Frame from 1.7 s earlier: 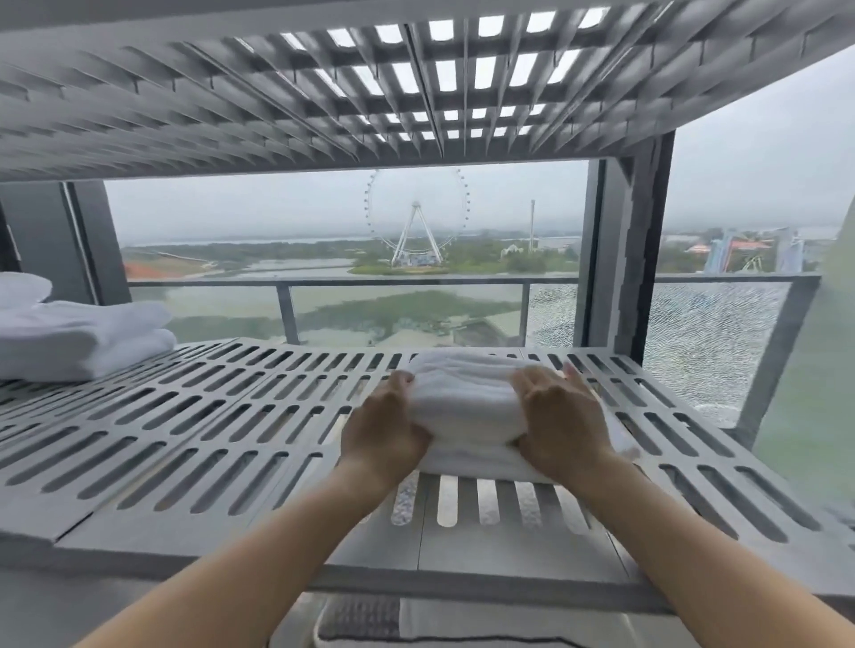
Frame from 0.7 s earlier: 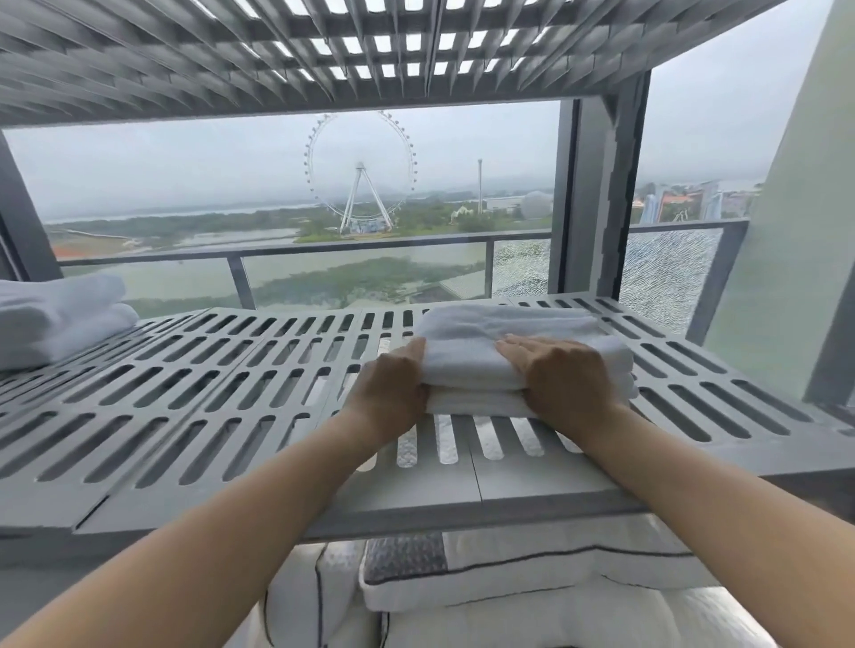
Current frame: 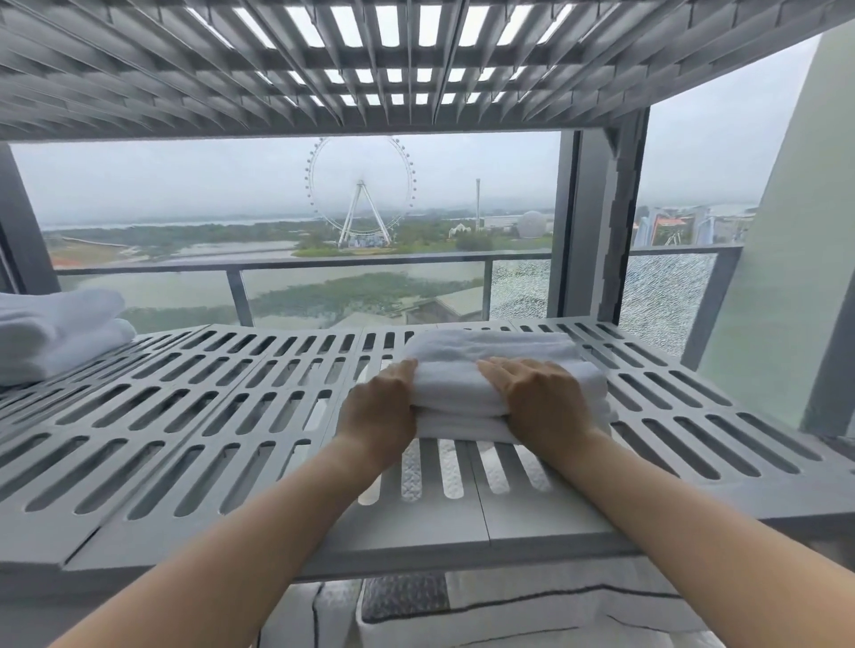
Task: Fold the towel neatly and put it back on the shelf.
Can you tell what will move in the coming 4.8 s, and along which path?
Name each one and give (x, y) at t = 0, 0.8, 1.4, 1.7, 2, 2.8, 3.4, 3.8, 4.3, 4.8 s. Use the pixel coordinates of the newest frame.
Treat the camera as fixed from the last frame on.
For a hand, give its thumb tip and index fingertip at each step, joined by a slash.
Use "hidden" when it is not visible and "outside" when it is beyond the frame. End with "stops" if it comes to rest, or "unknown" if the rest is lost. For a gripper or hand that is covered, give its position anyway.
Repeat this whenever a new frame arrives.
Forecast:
left hand: (399, 393)/(413, 350) (393, 398)/(401, 354) (429, 393)/(462, 366) (445, 399)/(473, 367) (519, 414)/(532, 366) (542, 376)/(558, 341) (485, 414)/(481, 369) (416, 398)/(401, 357) (410, 405)/(398, 361) (379, 396)/(403, 343)
right hand: (514, 388)/(482, 359) (471, 404)/(487, 383) (501, 423)/(503, 376) (542, 422)/(535, 364) (585, 436)/(571, 341) (586, 377)/(577, 324) (604, 387)/(554, 360) (545, 416)/(519, 354) (555, 405)/(516, 377) (558, 400)/(506, 370)

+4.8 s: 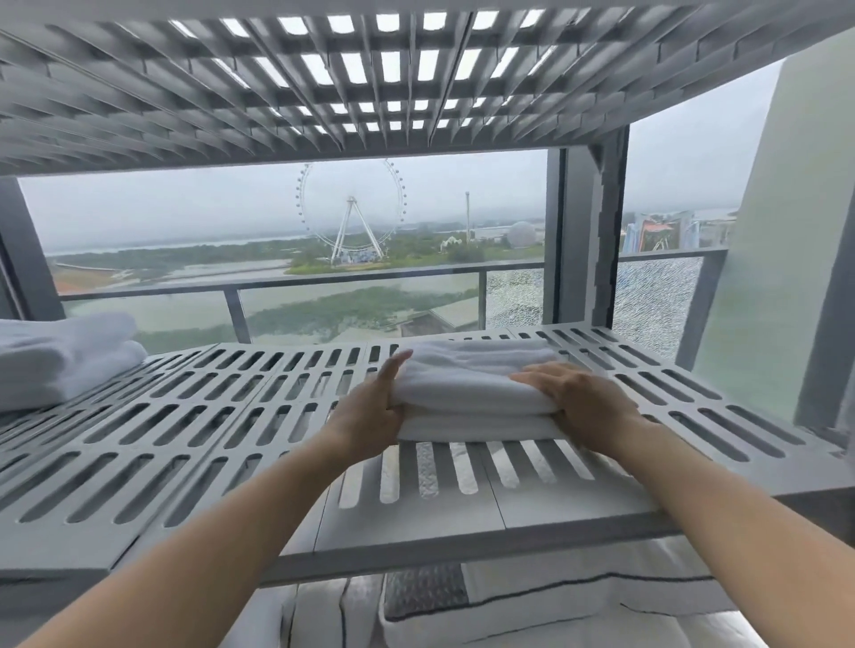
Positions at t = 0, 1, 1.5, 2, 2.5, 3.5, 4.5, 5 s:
folded white towel: (484, 389) (446, 371) (493, 379) (514, 372) (528, 374) (516, 387) (522, 376) (530, 370)
left hand: (392, 403)/(411, 352) (376, 403)/(375, 376) (425, 400)/(436, 367) (450, 366)/(473, 356) (492, 384)/(498, 376) (475, 360)/(480, 347) (470, 392)/(513, 357) (507, 399)/(527, 355)
right hand: (559, 399)/(509, 373) (406, 420)/(418, 381) (549, 367)/(530, 356) (572, 397)/(537, 359) (591, 375)/(546, 351) (527, 348)/(512, 342) (598, 382)/(552, 350) (570, 411)/(544, 351)

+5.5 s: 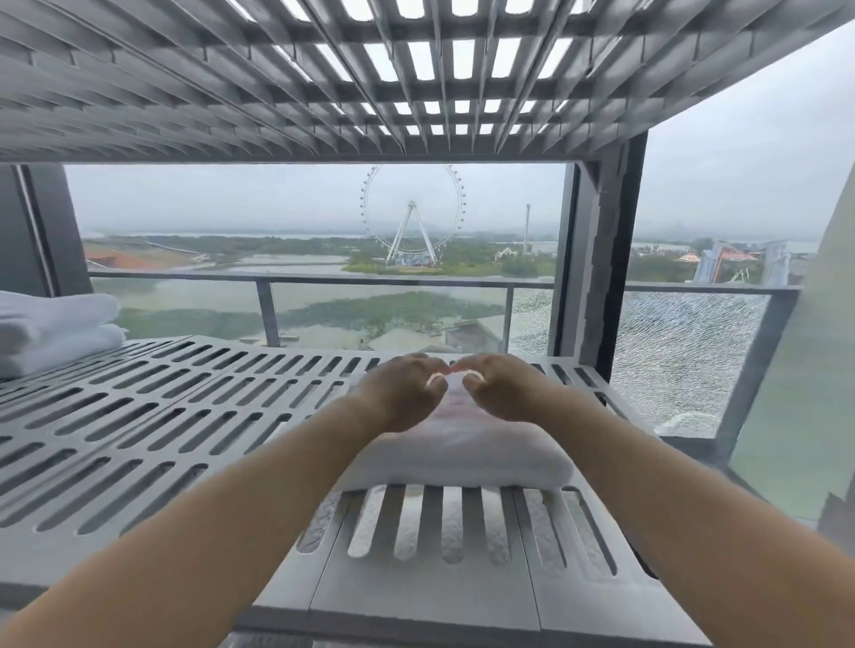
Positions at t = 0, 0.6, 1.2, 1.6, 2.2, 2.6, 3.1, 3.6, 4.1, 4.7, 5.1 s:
folded white towel: (457, 436) (448, 433) (364, 427) (218, 412) outside outside outside outside outside outside outside
left hand: (445, 374)/(452, 369) (429, 490)/(452, 428) (322, 473)/(342, 408) (122, 421)/(179, 379) outside outside outside outside outside outside outside
right hand: (463, 372)/(447, 368) (453, 457)/(452, 422) (396, 446)/(387, 407) (295, 453)/(279, 399) outside outside outside outside outside outside outside

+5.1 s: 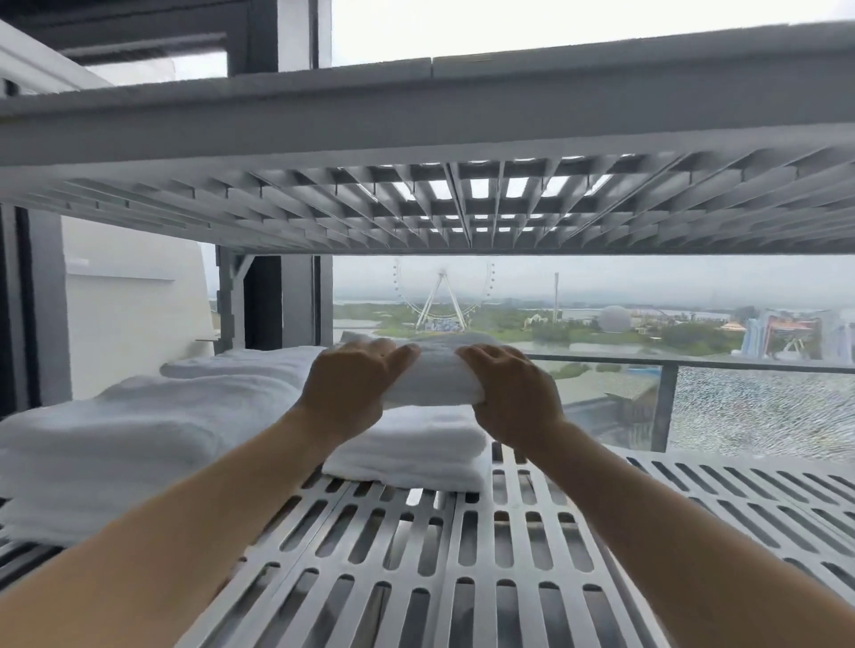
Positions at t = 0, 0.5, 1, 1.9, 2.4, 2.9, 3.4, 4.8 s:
folded white towel: (430, 370) (417, 329) (408, 384) (416, 383) (419, 386) (424, 390) (422, 387) (417, 392)
left hand: (372, 375)/(415, 343) (362, 343)/(400, 319) (381, 416)/(394, 376) (406, 410)/(436, 364) (439, 411)/(457, 373) (429, 431)/(450, 380) (448, 406)/(448, 368) (363, 423)/(402, 379)
right hand: (479, 393)/(459, 355) (457, 360)/(440, 326) (441, 418)/(429, 380) (498, 380)/(472, 359) (479, 414)/(477, 371) (463, 432)/(480, 397) (490, 366)/(482, 365) (463, 417)/(435, 377)

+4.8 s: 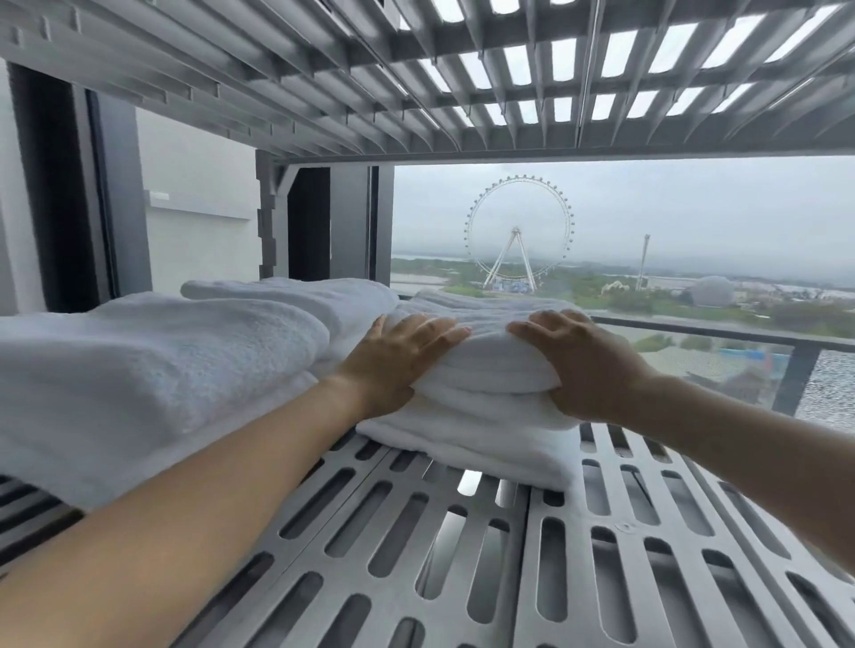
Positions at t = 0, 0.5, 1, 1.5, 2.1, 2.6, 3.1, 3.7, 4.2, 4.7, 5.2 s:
folded white towel: (484, 342) (476, 338) (474, 333) (474, 334) (476, 339) (476, 339) (476, 339) (465, 330) (466, 335) (463, 335) (469, 345)
left hand: (409, 378)/(464, 323) (415, 428)/(454, 342) (417, 403)/(462, 349) (390, 407)/(446, 366) (375, 481)/(381, 469) (383, 453)/(386, 453) (443, 435)/(426, 427) (370, 400)/(389, 400) (401, 432)/(419, 383) (423, 449)/(459, 430) (459, 348)/(448, 314)
right hand: (547, 384)/(510, 324) (506, 455)/(488, 341) (539, 450)/(493, 348) (537, 449)/(503, 348) (563, 508)/(573, 473) (572, 457)/(553, 451) (538, 443)/(529, 442) (564, 369)/(526, 329) (546, 441)/(524, 344) (536, 430)/(516, 353) (477, 332)/(487, 315)

